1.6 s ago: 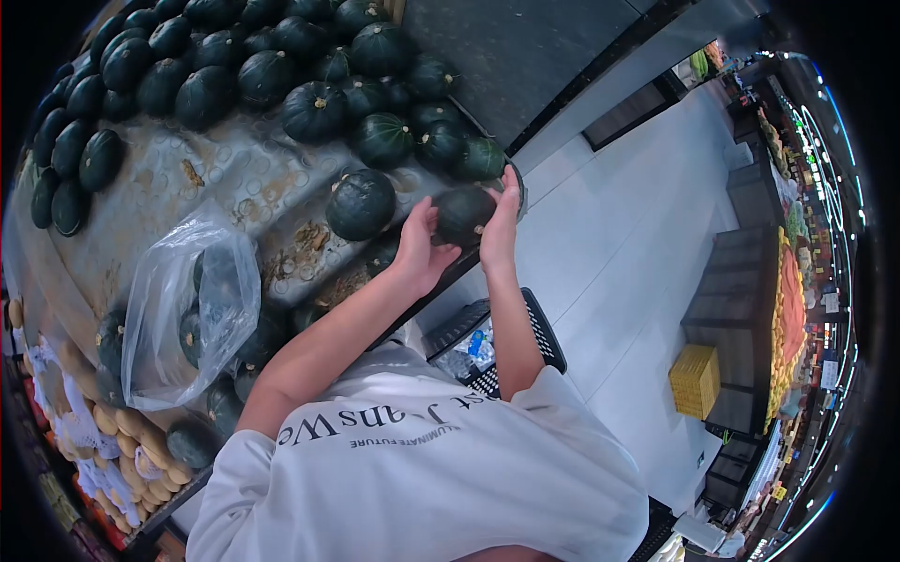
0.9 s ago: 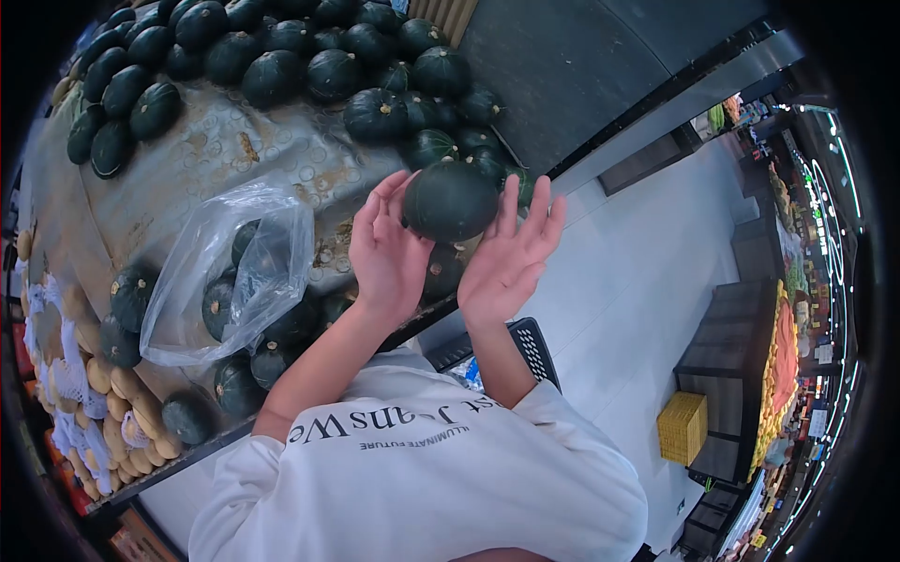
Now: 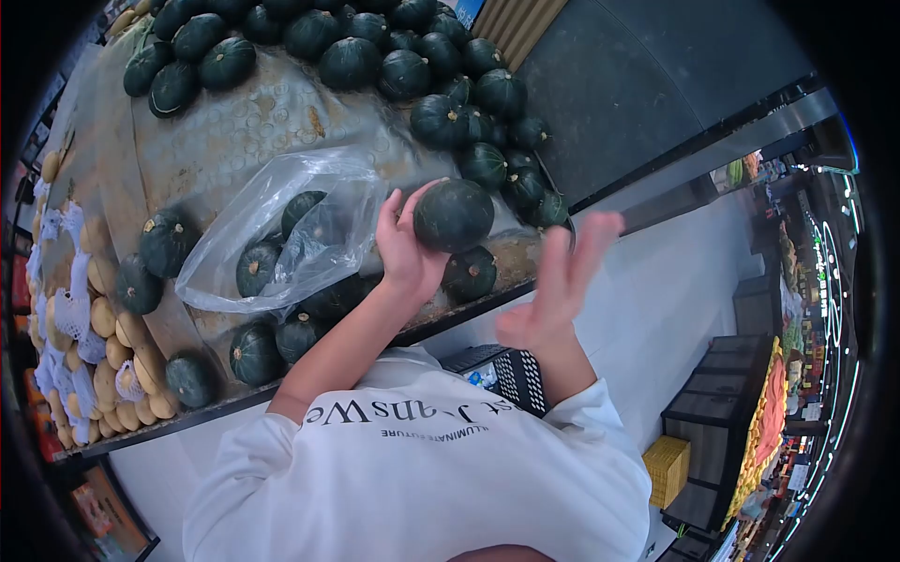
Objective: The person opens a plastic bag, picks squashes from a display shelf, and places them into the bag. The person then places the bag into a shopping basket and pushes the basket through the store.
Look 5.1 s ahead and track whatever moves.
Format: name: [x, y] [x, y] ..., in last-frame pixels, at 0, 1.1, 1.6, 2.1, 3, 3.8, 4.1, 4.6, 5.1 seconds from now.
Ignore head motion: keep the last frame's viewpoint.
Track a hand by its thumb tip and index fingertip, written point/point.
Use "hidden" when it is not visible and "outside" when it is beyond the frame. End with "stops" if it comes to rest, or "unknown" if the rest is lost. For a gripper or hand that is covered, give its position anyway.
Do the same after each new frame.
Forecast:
dark green squash: [453, 215] [452, 221] [469, 256] [475, 246] [448, 257] [363, 256] [316, 252] [274, 240] [268, 227]
left hand: [395, 191]/[445, 180] [401, 192]/[437, 173] [472, 194]/[445, 132] [442, 194]/[466, 186] [402, 199]/[446, 191] [174, 307]/[208, 232] [161, 309]/[187, 268] [164, 302]/[182, 272] [159, 286]/[174, 256]
right hand: [471, 306]/[516, 223] [563, 229]/[570, 188] [520, 224]/[476, 200] [570, 229]/[527, 185] [536, 261]/[521, 214] [350, 230]/[307, 168] [248, 218]/[231, 200] [218, 224]/[209, 216] [216, 223]/[212, 206]

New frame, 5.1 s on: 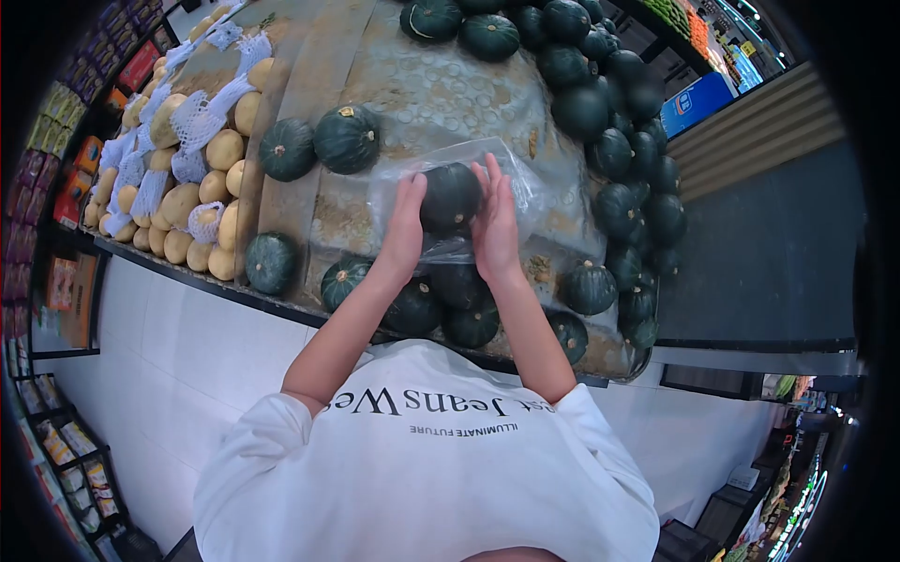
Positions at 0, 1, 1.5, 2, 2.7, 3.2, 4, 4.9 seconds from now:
dark green squash: [449, 198] [446, 179] stops
left hand: [412, 173]/[424, 162] [386, 212]/[381, 175] [392, 213]/[385, 202] [367, 191]/[379, 199] [584, 353]/[608, 321] [654, 321]/[658, 331] [671, 334]/[668, 348] [672, 297]/[662, 302]
right hand: [511, 177]/[487, 157] [550, 215]/[577, 189] [523, 192]/[516, 188] [591, 192]/[573, 183] [608, 280]/[576, 242] [673, 372]/[695, 348] [652, 363]/[673, 339] [692, 304]/[692, 295]

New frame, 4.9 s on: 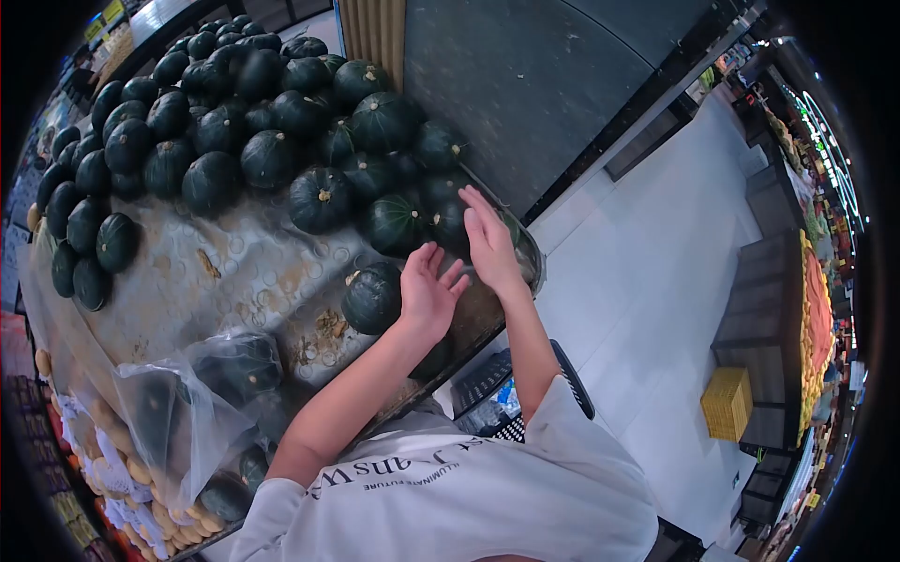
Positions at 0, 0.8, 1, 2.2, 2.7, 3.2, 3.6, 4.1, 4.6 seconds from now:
dark green squash: [451, 223] [457, 224] [464, 225] [271, 401] [220, 459] [184, 508] [136, 515] [147, 462] [147, 424]
left hand: [427, 244]/[438, 243] [425, 238]/[447, 239] [422, 245]/[449, 237] [161, 499]/[169, 469] [137, 551]/[116, 497] unknown
right hand: [469, 211]/[464, 192] [466, 209]/[453, 192] [477, 229]/[463, 196] outside outside/[157, 531] outside/[97, 536] unknown

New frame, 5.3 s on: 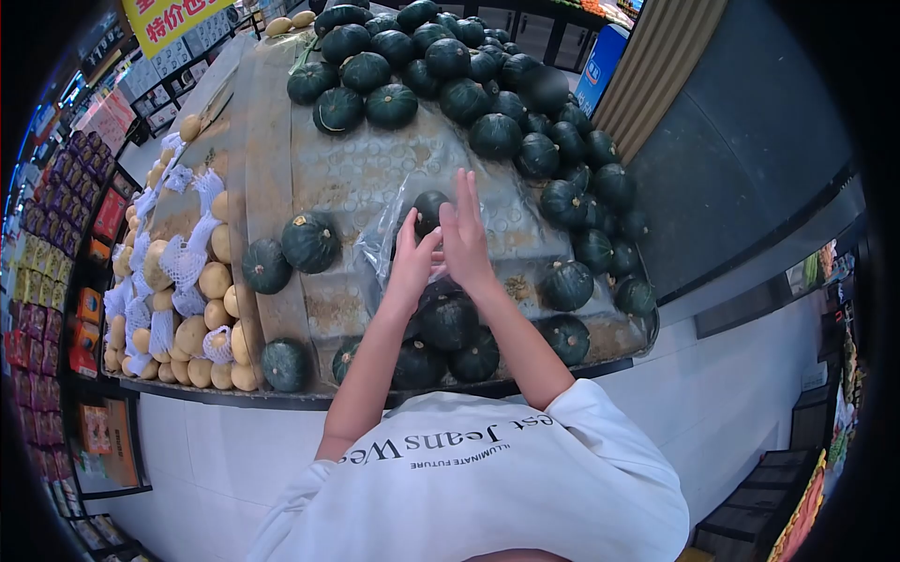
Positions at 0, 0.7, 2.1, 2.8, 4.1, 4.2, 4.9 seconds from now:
clear plastic bag: [408, 239] [408, 239] [397, 269] [381, 239] [480, 334] [516, 361] [582, 475]
left hand: [437, 228]/[414, 212] [343, 289]/[311, 249] [307, 223]/[325, 226] [365, 258]/[345, 224] [372, 401]/[423, 382] [410, 426]/[459, 403] [589, 473]/[581, 480]
right hand: [444, 207]/[464, 172] [497, 212]/[502, 200] [472, 200]/[443, 198] [412, 237]/[403, 235] [559, 370]/[551, 349] [586, 414]/[573, 387] [633, 499]/[617, 496]

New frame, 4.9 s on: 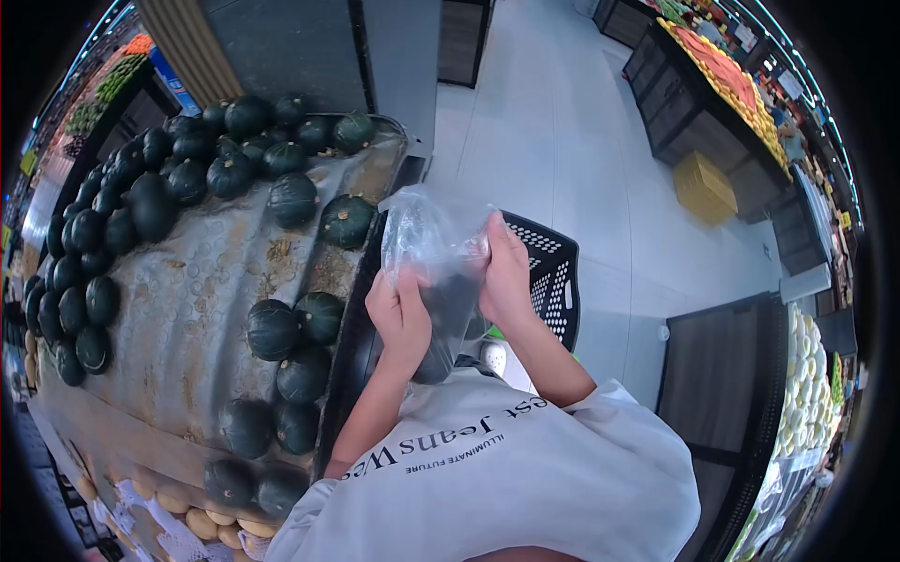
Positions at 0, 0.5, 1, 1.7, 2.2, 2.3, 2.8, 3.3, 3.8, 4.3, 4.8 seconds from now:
clear plastic bag: [439, 267] [555, 245] [586, 245] [555, 267] [528, 271] [525, 275] [513, 275] [523, 267] stops
black shopping basket with green handle: [527, 281] [527, 281] [527, 281] [527, 281] [527, 281] [527, 281] [527, 281] [527, 281] [527, 281] [539, 247] [543, 214]
left hand: [406, 268]/[420, 278] [536, 232]/[540, 246] [564, 251]/[564, 260] [536, 292]/[533, 295] [511, 296]/[511, 298] [508, 301]/[508, 302] [497, 302]/[500, 304] [492, 305]/[495, 305] [537, 276]/[536, 275] [582, 282]/[572, 279] [571, 222]/[565, 226]
right hand: [494, 215]/[476, 236] [571, 228]/[568, 243] [579, 252]/[572, 258] [543, 298]/[542, 306] [525, 306]/[526, 313] [524, 310]/[526, 316] [517, 310]/[518, 313] [517, 312]/[517, 315] [561, 287]/[559, 295] [598, 274]/[585, 266] [590, 250]/[590, 244]

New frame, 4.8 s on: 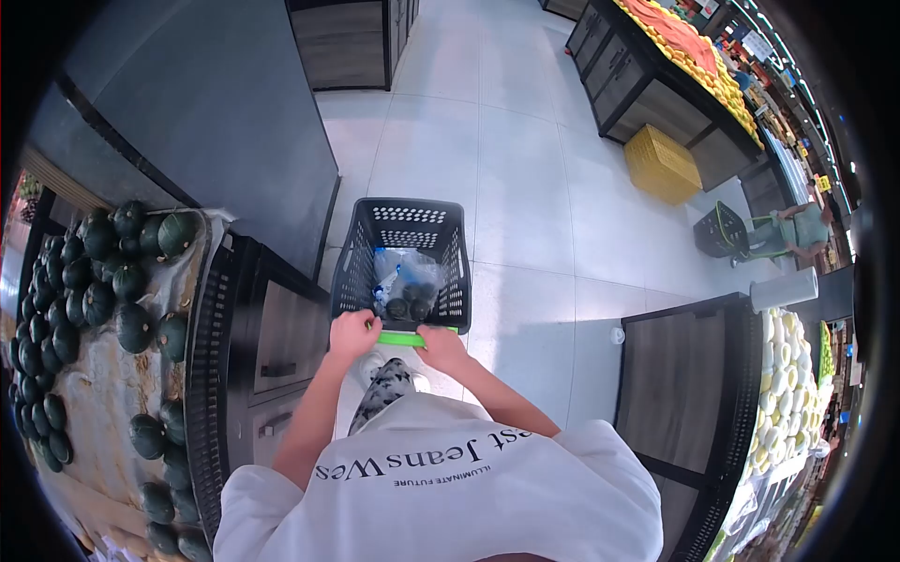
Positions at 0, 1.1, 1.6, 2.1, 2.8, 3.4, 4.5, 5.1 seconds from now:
black shopping basket with green handle: [404, 267] [383, 201] [374, 168] [407, 93] [376, 66] [347, 58] [371, 86] [389, 83]
left hand: [378, 320]/[371, 325] [353, 208]/[349, 214] [339, 155]/[336, 162] [409, 48]/[403, 58] [392, 18]/[384, 31] [374, 5]/[368, 16] [367, 59]/[361, 62] [412, 45]/[402, 48]
right hand: [417, 348]/[421, 337] [378, 227]/[386, 229] [367, 174]/[371, 176] [431, 64]/[434, 67] [406, 30]/[407, 31] [385, 14]/[384, 15] [382, 63]/[385, 63] [426, 52]/[426, 53]

